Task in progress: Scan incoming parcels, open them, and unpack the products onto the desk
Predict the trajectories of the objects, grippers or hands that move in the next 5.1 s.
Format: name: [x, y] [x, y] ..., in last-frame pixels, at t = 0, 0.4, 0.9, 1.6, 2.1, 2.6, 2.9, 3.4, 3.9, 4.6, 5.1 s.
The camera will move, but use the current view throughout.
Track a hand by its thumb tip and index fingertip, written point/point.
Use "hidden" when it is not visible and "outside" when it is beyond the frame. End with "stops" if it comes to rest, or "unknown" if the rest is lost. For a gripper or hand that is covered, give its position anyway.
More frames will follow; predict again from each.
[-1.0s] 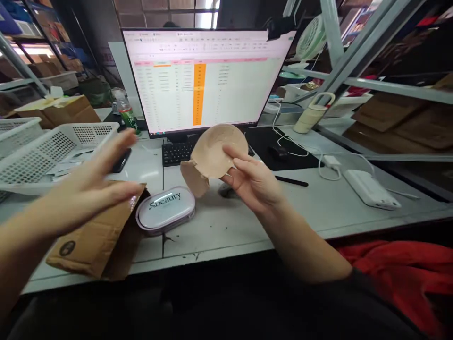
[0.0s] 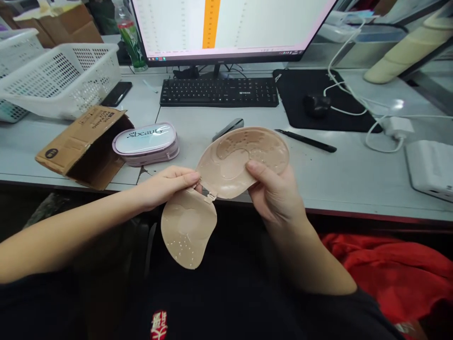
clear pink-trimmed Sbeauty pouch: [146, 143] [146, 143] [146, 143] [146, 143] [146, 143] [146, 143] [146, 143] [146, 143] [146, 143] [146, 143] [175, 150]
beige adhesive bra: [212, 192] [209, 190] [211, 190] [212, 191] [205, 190] [209, 182] [193, 184] [196, 169] [192, 173] [215, 157] [244, 150]
left hand: [205, 175]/[197, 194] [207, 184]/[208, 195] [203, 212]/[208, 206] [203, 208]/[208, 203] [193, 193]/[208, 199] [178, 172]/[209, 180] [172, 155]/[189, 155] [198, 157]/[197, 140] [194, 176]/[182, 151] [167, 114]/[159, 100] [182, 172]/[176, 133]
right hand: [245, 161]/[252, 132] [237, 157]/[242, 134] [245, 159]/[257, 133] [248, 174]/[258, 149] [267, 152]/[241, 146] [259, 161]/[245, 134] [197, 232]/[190, 181] [226, 167]/[221, 158] [196, 186]/[200, 151] [224, 152]/[220, 142] [249, 148]/[254, 131]

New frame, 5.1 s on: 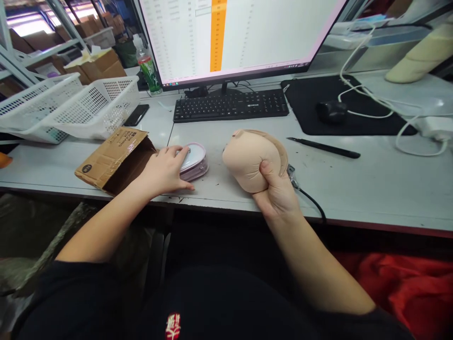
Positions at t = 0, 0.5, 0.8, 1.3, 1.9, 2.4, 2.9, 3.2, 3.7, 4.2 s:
clear pink-trimmed Sbeauty pouch: [188, 162] [199, 173] [202, 178] [208, 181] [204, 177] [207, 175] [207, 177] [209, 157] [193, 135] [175, 175]
beige adhesive bra: [253, 161] [259, 158] [261, 170] [203, 176] [202, 176] hidden hidden hidden hidden hidden
left hand: [195, 183]/[189, 147] [192, 184]/[192, 161] [192, 189]/[195, 184] [196, 196]/[196, 192] [193, 187]/[200, 174] [202, 193]/[205, 170] [205, 182]/[198, 149] [187, 154]/[192, 144] [169, 145]/[187, 140] [162, 183]/[149, 150]
right hand: [259, 159]/[263, 143] [264, 160]/[271, 140] [255, 180]/[271, 151] [208, 188]/[208, 170] [219, 183]/[215, 184] [198, 163]/[197, 159] [213, 181]/[208, 152] [217, 149]/[219, 124] [210, 166]/[213, 178] [233, 185]/[244, 202]

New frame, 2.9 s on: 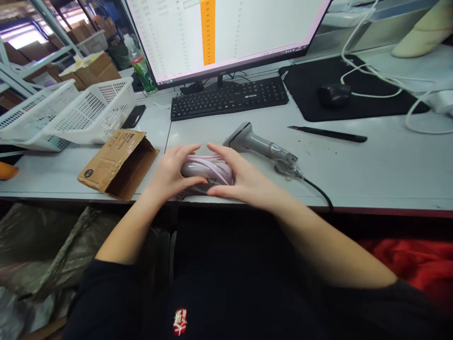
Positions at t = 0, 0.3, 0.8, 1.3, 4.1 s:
clear pink-trimmed Sbeauty pouch: [204, 173] [202, 150] [187, 131] [176, 167] [151, 177]
left hand: [205, 178]/[196, 146] [185, 151]/[190, 141] [167, 144]/[184, 137] [161, 182]/[147, 150] [122, 168]/[152, 150]
right hand: [213, 176]/[206, 147] [213, 143]/[215, 118] [207, 162]/[212, 173] [232, 179]/[244, 196] [196, 181]/[199, 180]

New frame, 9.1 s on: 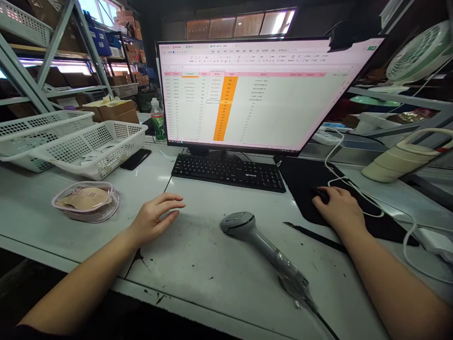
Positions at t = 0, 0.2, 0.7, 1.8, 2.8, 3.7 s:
left hand: [175, 211]/[185, 206] [175, 211]/[185, 207] [180, 208]/[187, 207] [206, 198]/[210, 195] [206, 197]/[210, 195] [200, 190]/[195, 181]

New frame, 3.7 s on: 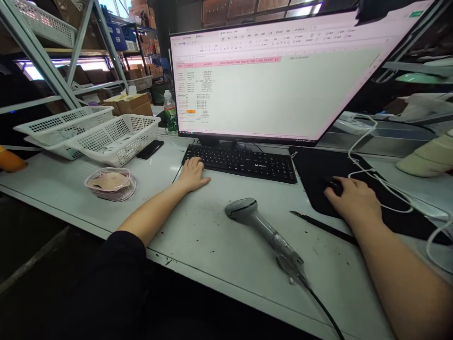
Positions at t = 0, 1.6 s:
left hand: [208, 179]/[203, 170] [208, 171]/[202, 158]

